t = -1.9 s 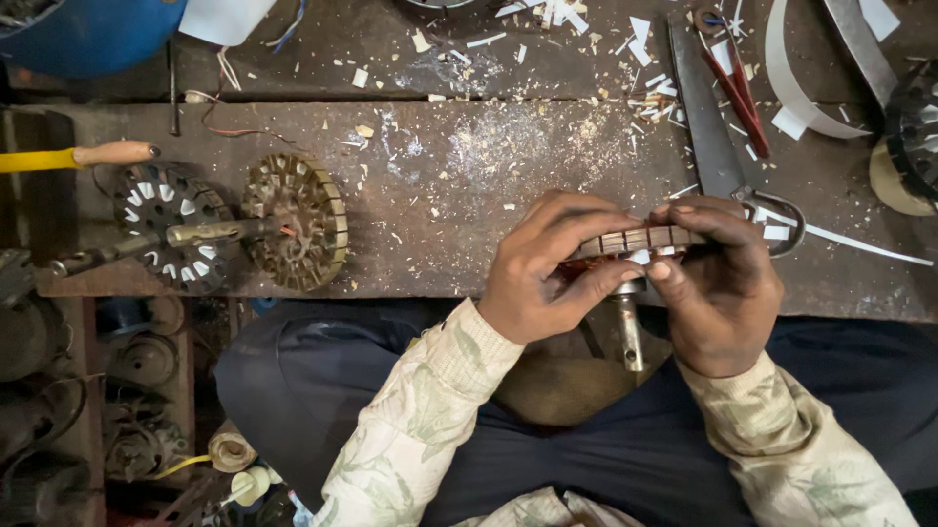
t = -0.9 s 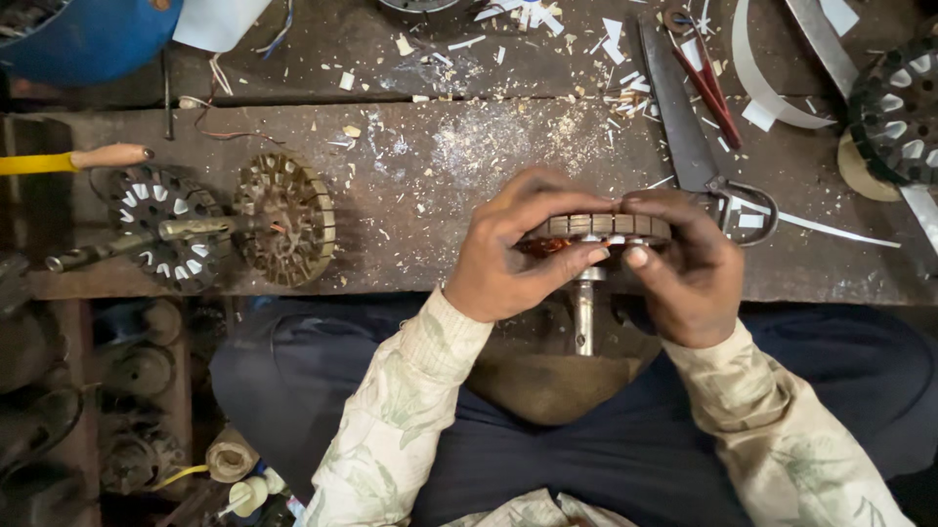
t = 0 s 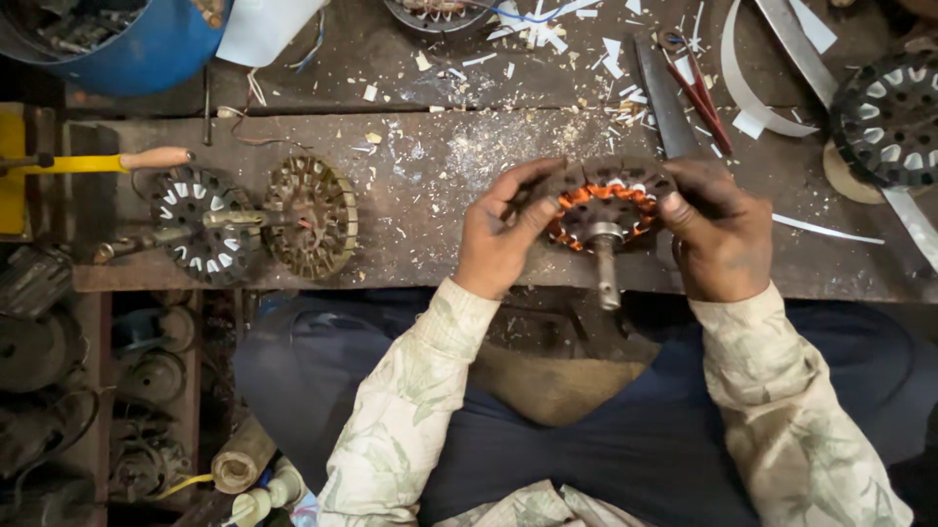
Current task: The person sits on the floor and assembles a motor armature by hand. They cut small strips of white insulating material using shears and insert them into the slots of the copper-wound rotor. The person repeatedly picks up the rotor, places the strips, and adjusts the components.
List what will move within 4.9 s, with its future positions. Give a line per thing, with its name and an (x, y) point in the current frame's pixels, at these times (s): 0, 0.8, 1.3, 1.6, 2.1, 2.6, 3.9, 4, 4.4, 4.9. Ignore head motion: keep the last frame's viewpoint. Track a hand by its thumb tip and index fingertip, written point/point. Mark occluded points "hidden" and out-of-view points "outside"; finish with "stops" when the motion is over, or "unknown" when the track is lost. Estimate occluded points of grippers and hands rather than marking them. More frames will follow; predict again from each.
copper-wound rotor with shaft: (604, 209) (593, 220) (591, 223) (591, 209) (589, 211) (591, 194) (583, 192) (572, 189) (540, 160) (534, 156)
large metal shears: (676, 132) (676, 132) (676, 132) (676, 132) (676, 132) (676, 132) (676, 132) (676, 132) (698, 172) (798, 188)
left hand: (560, 202)/(557, 157) (592, 240)/(600, 188) (593, 242)/(591, 193) (596, 225)/(591, 181) (594, 230)/(587, 183) (560, 221)/(591, 201) (544, 215)/(575, 191) (545, 190)/(558, 172) (500, 148)/(501, 121) (585, 226)/(602, 216)
right hand: (662, 199)/(663, 176) (625, 237)/(624, 192) (615, 245)/(625, 200) (623, 217)/(672, 204) (621, 228)/(632, 215) (619, 221)/(622, 200) (610, 217)/(611, 198) (617, 225)/(615, 200) (720, 229)/(747, 187) (789, 253)/(823, 166)

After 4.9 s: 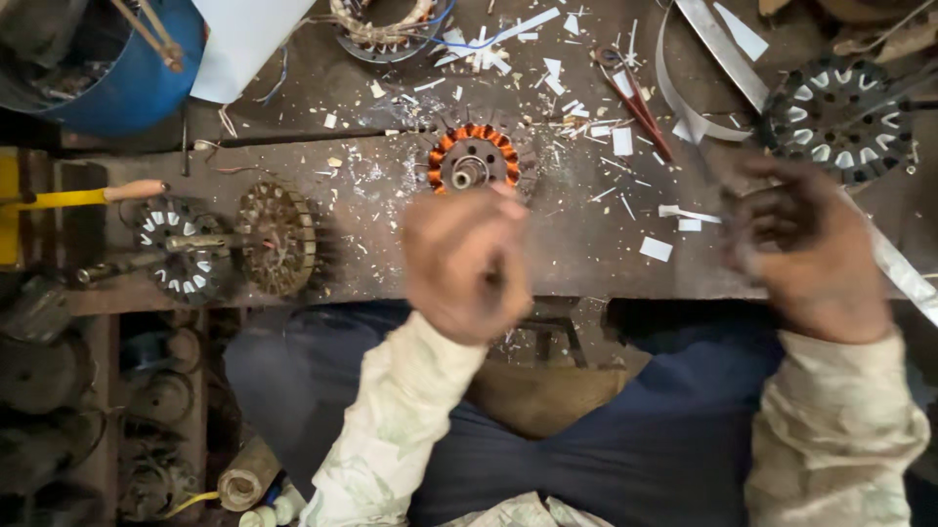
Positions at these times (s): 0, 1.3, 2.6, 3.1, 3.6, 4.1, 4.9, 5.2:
large metal shears: (718, 183) (912, 181) (699, 234) (699, 269) (809, 227) (608, 264) (605, 255) (611, 241)
long wide white insulation strip: (673, 97) (719, 104) (623, 214) (628, 239) (663, 159) (640, 132) (614, 118) (685, 186)
left hand: (507, 227)/(508, 214) (671, 120)/(676, 73) (575, 208)/(569, 140) (561, 215)/(572, 184) (592, 183)/(590, 157) (574, 159)/(572, 141) (558, 158)/(556, 139) (545, 166)/(551, 141)
right hand: (722, 246)/(746, 162) (920, 246)/(836, 208) (669, 317)/(669, 238) (692, 316)/(692, 233) (787, 315)/(748, 277) (596, 341)/(590, 271) (585, 318)/(586, 262) (587, 320)/(589, 254)

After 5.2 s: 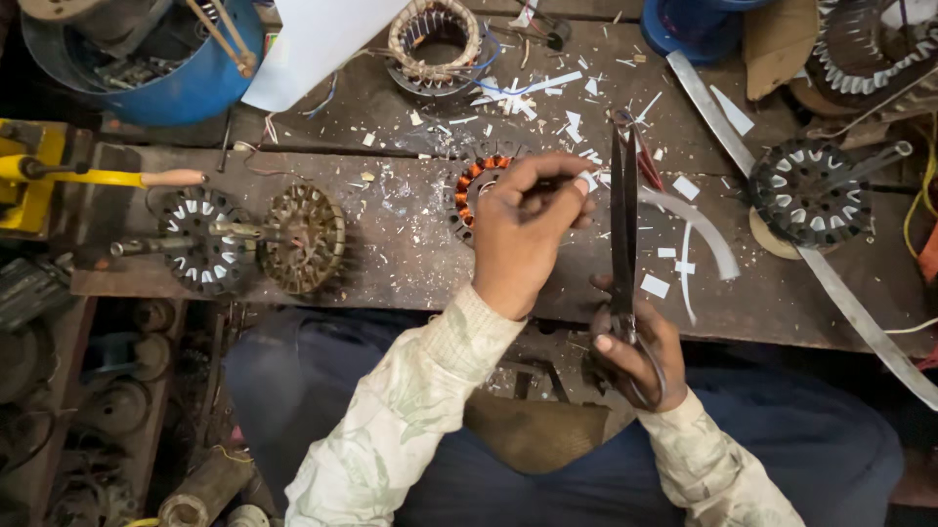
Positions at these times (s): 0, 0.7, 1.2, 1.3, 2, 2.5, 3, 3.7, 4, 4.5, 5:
large metal shears: (623, 271) (576, 279) (575, 282) (575, 282) (648, 220) (619, 181) (592, 155) stops
small white insulation piece: (588, 181) (534, 186) (527, 191) (527, 191) (452, 184) (474, 138) (540, 192) (579, 255) (569, 256) stops
left hand: (580, 190)/(587, 169) (522, 198)/(521, 179) (520, 201)/(517, 180) (520, 203)/(517, 182) (453, 185)/(455, 145) (478, 148)/(467, 125) (531, 197)/(533, 179) (563, 253)/(574, 243) (555, 253)/(557, 248) (555, 262)/(555, 256) (568, 268)/(561, 242)
right hand: (599, 343)/(599, 284) (559, 355)/(557, 290) (558, 351)/(556, 297) (559, 351)/(557, 297) (619, 261)/(662, 219) (616, 221)/(643, 199) (590, 207)/(597, 170) (587, 278)/(595, 255) (579, 265)/(586, 245) (571, 277)/(583, 256) (588, 274)/(591, 247)

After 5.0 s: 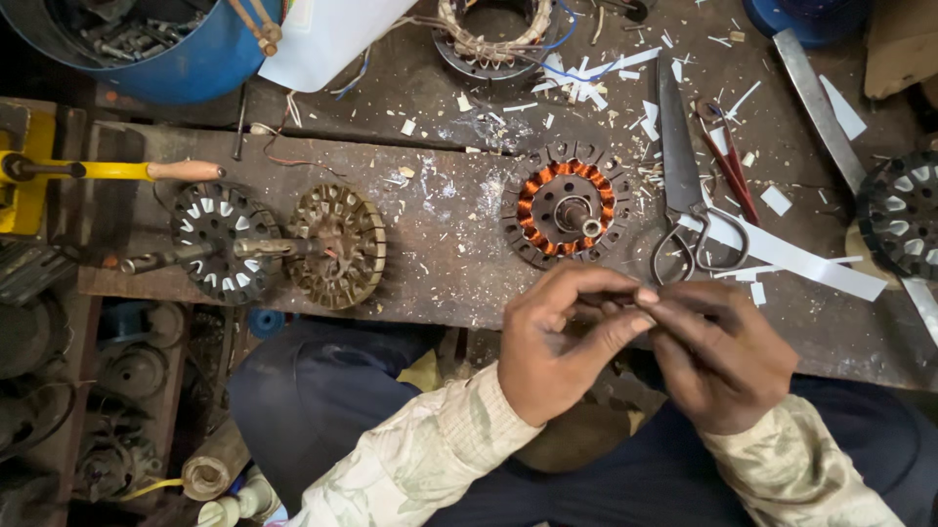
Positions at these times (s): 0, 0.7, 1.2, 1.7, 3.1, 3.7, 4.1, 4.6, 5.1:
copper-wound rotor with shaft: (566, 208) (566, 208) (566, 208) (587, 221) (626, 256) (628, 257) (645, 263) stops
small white insulation piece: (640, 306) (632, 311) (657, 316) (666, 253) (637, 271) (647, 271) (647, 275) (657, 272) (646, 270)
left hand: (640, 325)/(633, 290) (615, 307)/(612, 299) (615, 301)/(610, 277) (577, 210)/(563, 158) (617, 273)/(626, 229) (619, 274)/(628, 232) (622, 279)/(641, 238) (617, 290)/(637, 280) (629, 296)/(646, 285)
right hand: (654, 319)/(665, 293) (648, 325)/(657, 303) (668, 312)/(679, 289) (679, 258)/(690, 248) (631, 299)/(643, 282) (641, 291)/(660, 279) (654, 287)/(667, 269) (658, 289)/(674, 276) (664, 286)/(671, 264)

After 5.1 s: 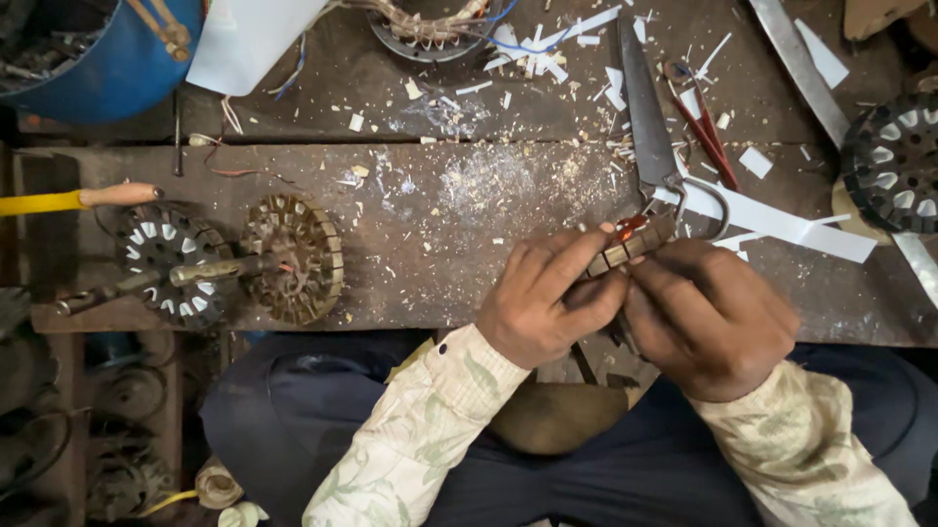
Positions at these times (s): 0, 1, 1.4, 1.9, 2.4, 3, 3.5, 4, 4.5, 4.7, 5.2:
copper-wound rotor with shaft: (621, 252) (590, 247) (591, 245) (594, 247) (592, 255) (591, 260) (593, 278) (592, 295) (594, 296) (592, 294) (591, 278)
small white insulation piece: (617, 259) (595, 255) (599, 253) (599, 256) (601, 262) hidden hidden hidden hidden hidden hidden
left hand: (604, 285)/(619, 274) (594, 264)/(566, 219) (594, 265)/(576, 218) (594, 267)/(581, 225) (595, 279)/(593, 228) (594, 288)/(597, 237) (592, 297)/(598, 248) (581, 342)/(600, 275) (588, 340)/(604, 300) (593, 328)/(604, 287) (594, 304)/(606, 256)
right hand: (637, 275)/(641, 252) (616, 259)/(630, 212) (616, 261)/(635, 214) (615, 261)/(634, 220) (615, 268)/(634, 226) (607, 269)/(629, 231) (599, 323)/(623, 292) (603, 337)/(620, 339) (604, 341)/(620, 330) (598, 334)/(616, 312) (604, 298)/(626, 283)

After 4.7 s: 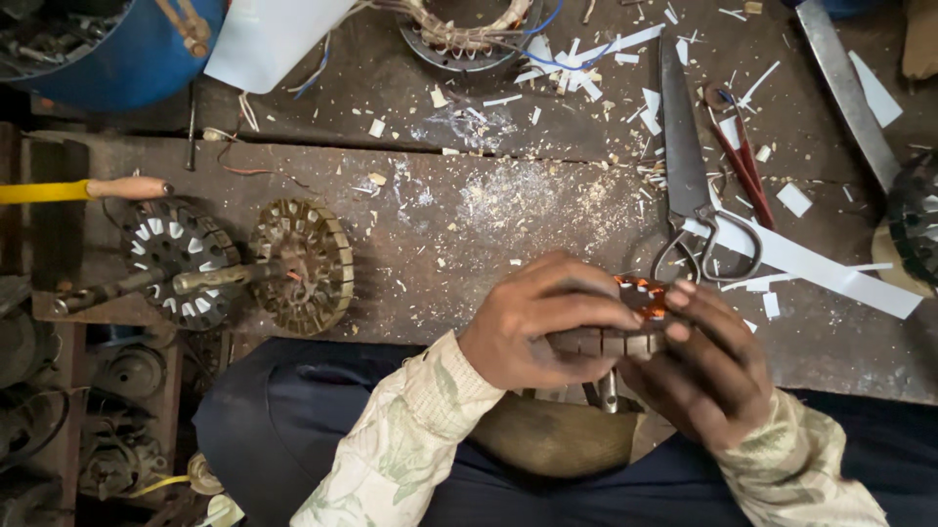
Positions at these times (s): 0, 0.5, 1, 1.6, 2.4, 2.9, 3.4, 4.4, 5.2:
copper-wound rotor with shaft: (613, 326) (613, 310) (603, 290) (579, 282) (606, 300) stops
left hand: (611, 362)/(627, 324) (614, 338)/(631, 291) (589, 305)/(570, 222) (558, 302)/(595, 235) (597, 315)/(621, 275) (601, 312)/(627, 283) (604, 311)/(628, 280) stops
right hand: (615, 365)/(636, 347) (624, 330)/(649, 319) (631, 360)/(663, 310) (613, 349)/(625, 331) (618, 322)/(641, 306) (644, 319)/(643, 305) (630, 308)/(651, 298) (640, 317)/(642, 301) (635, 317)/(645, 301)

